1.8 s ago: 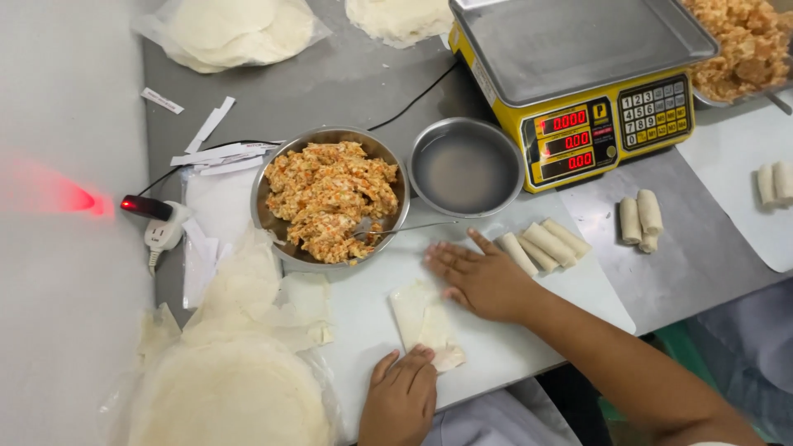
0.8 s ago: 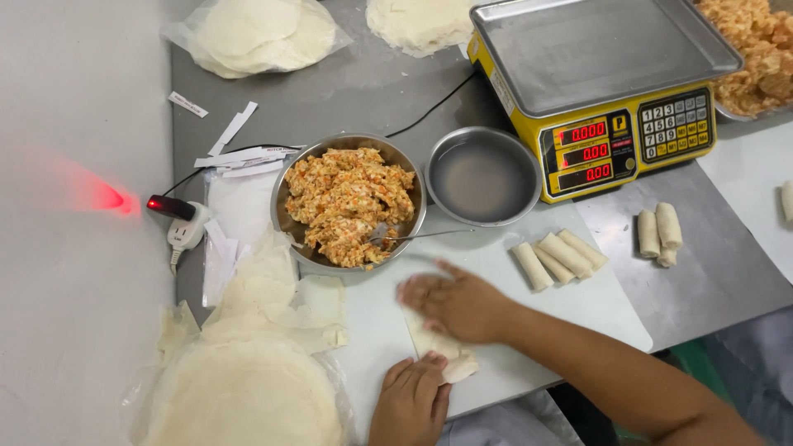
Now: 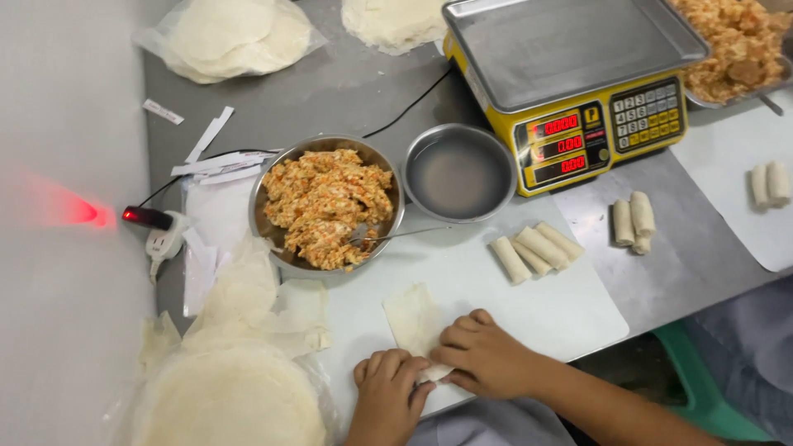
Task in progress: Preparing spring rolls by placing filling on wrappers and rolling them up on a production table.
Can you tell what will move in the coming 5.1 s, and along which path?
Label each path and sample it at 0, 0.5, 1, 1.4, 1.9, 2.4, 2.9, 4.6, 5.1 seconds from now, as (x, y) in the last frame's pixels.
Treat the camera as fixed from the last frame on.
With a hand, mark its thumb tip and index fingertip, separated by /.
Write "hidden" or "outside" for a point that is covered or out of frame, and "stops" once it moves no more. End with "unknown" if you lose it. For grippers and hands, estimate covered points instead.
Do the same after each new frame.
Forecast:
spring roll: (424, 343) (417, 327) (413, 322) (413, 320) (409, 313) (402, 304) (404, 314) (519, 250) (519, 250)
left hand: (433, 385)/(426, 367) (415, 354)/(417, 349) (407, 345)/(407, 330) (405, 346)/(406, 323) (393, 331)/(401, 320) (386, 314)/(391, 300) (398, 328)/(397, 309) outside unknown
right hand: (439, 377)/(435, 359) (430, 345)/(424, 341) (429, 331)/(424, 327) (428, 328)/(421, 316) (426, 309)/(420, 311) (416, 298)/(415, 297) (414, 313)/(413, 306) (513, 318)/(507, 305) (511, 320)/(503, 314)

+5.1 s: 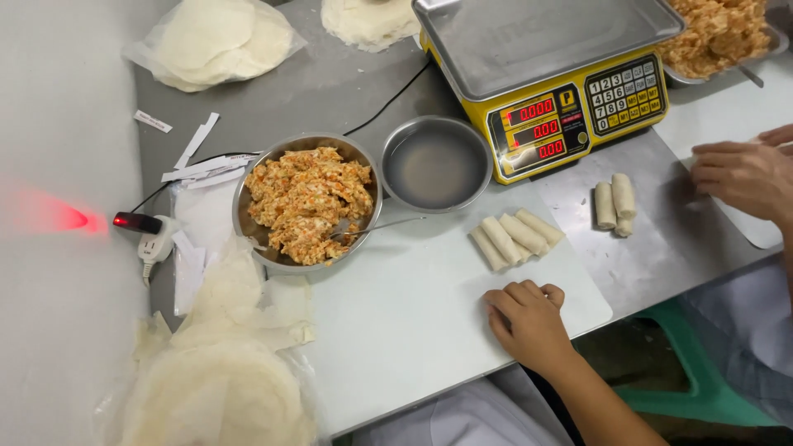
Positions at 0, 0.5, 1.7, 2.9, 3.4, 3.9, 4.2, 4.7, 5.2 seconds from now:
thin spring roll wrapper: hidden hidden (414, 331) (397, 352) (436, 400) (418, 386) (428, 365) (410, 340) (397, 329)
right hand: (496, 309)/(488, 304) (495, 314)/(483, 306) (479, 374)/(450, 355) (472, 352)/(473, 343) (483, 392)/(457, 411) (481, 366)/(463, 372) (456, 323)/(446, 311) (437, 274)/(426, 262) (437, 228)/(434, 202)

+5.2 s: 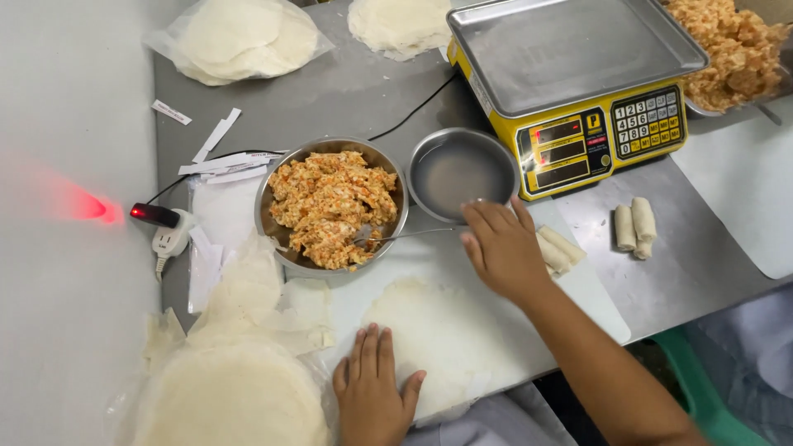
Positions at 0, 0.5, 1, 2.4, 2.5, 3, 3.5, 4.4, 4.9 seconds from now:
metal fork: (400, 234) (400, 234) (400, 234) (383, 231) (392, 227) (411, 249) (473, 350) (446, 320) (371, 308)
larger dollop of orange filling: hidden hidden hidden hidden hidden (361, 262) (430, 371) stops
left hand: (420, 371)/(384, 330) (408, 362)/(368, 326) (409, 361)/(370, 325) (443, 392)/(439, 406) (445, 393)/(441, 405) (445, 406)/(443, 404) (437, 408)/(435, 416) (425, 404)/(430, 421) (420, 401)/(425, 426)
right hand: (464, 240)/(461, 213) (430, 297)/(424, 262) (398, 333)/(384, 300) (411, 229)/(394, 228) (409, 223)/(404, 225) (422, 241)/(442, 250) (477, 339)/(502, 343) (457, 328)/(468, 315) (393, 288)/(374, 283)

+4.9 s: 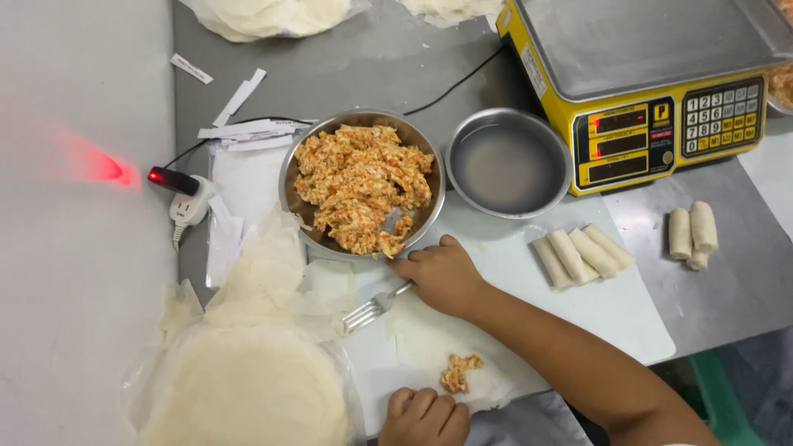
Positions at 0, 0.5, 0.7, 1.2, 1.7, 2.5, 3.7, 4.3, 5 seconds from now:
metal fork: (394, 295) (388, 291) (415, 323) (476, 372) (466, 377) (470, 356) (426, 207) (432, 214) (476, 272)
small dollop of orange filling: hidden hidden hidden hidden hidden hidden (395, 229) (383, 230) (416, 279)
left hand: (449, 401)/(452, 427) (448, 398)/(453, 420) (453, 402)/(454, 419) (464, 407)/(459, 416) (468, 399)/(460, 407) (463, 400)/(460, 400) (460, 403)/(454, 401) (452, 412)/(456, 405) (460, 390)/(436, 351)
right hand: (419, 276)/(400, 269) (419, 273)/(409, 277) (428, 306)/(439, 314) (497, 371)/(484, 364) (488, 369)/(477, 373) (502, 351)/(483, 357) (447, 190)/(451, 201) (438, 200)/(463, 221) (491, 264)/(505, 275)

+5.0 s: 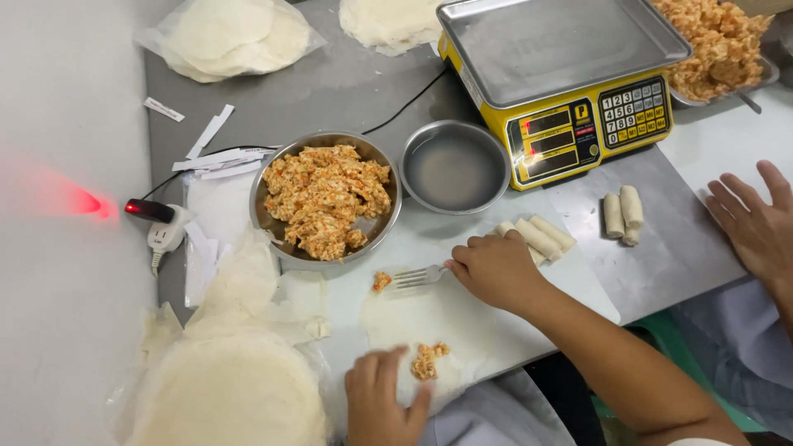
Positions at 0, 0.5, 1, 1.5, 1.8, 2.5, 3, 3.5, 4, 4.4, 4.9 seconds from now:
thin spring roll wrapper: (428, 332) (428, 332) (428, 332) (428, 332) (428, 332) (428, 332) (428, 332) (417, 311) (419, 323) (414, 325) (411, 319)
metal fork: (439, 270) (428, 273) (476, 340) (475, 344) (456, 352) (427, 262) (363, 224) (376, 233) stops
larger dollop of orange filling: (428, 361) (428, 361) (428, 361) (429, 360) (430, 359) (433, 360) (433, 360) hidden hidden hidden (421, 339)
small dollop of orange filling: (382, 281) (379, 286) (427, 355) (429, 353) (430, 353) (433, 355) (433, 355) hidden hidden hidden hidden
left hand: (428, 378)/(404, 346) (379, 310)/(375, 287) (417, 387)/(427, 371) (427, 393)/(430, 398) (425, 396)/(426, 397) (426, 399)/(430, 390) (429, 399)/(432, 386) (415, 337)/(403, 301) (432, 373)/(419, 343) (419, 359)/(404, 345) (389, 373)/(393, 348)
right hand: (450, 261)/(466, 271) (435, 265)/(449, 272) (488, 330)/(512, 335) (484, 336)/(507, 340) (464, 343)/(492, 345) (473, 266)/(455, 261) (387, 252)/(360, 228) (450, 330)/(428, 320) (450, 361)/(430, 349) (429, 352)/(426, 327) (473, 351)/(445, 322)

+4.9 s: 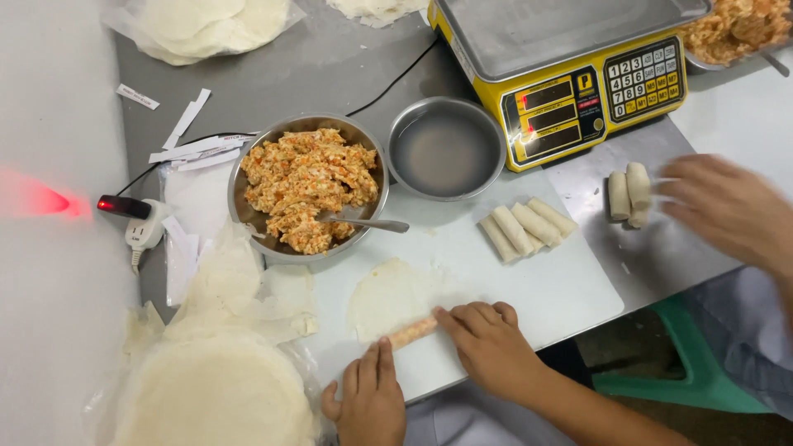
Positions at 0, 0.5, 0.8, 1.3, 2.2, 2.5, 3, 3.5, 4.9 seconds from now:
left hand: (380, 366)/(383, 341) (369, 367)/(373, 342) (368, 353)/(370, 342) (403, 342)/(405, 335) (401, 352)/(410, 346) (400, 352)/(410, 348) (396, 347)/(405, 347) (396, 349)/(405, 348) (415, 350)/(407, 325)
right hand: (467, 341)/(438, 312) (471, 327)/(436, 313) (448, 333)/(415, 320) (471, 333)/(441, 316) (437, 331)/(408, 333) (446, 280)/(417, 276) (443, 199)/(441, 177) (423, 296)/(401, 261) (420, 296)/(398, 274)

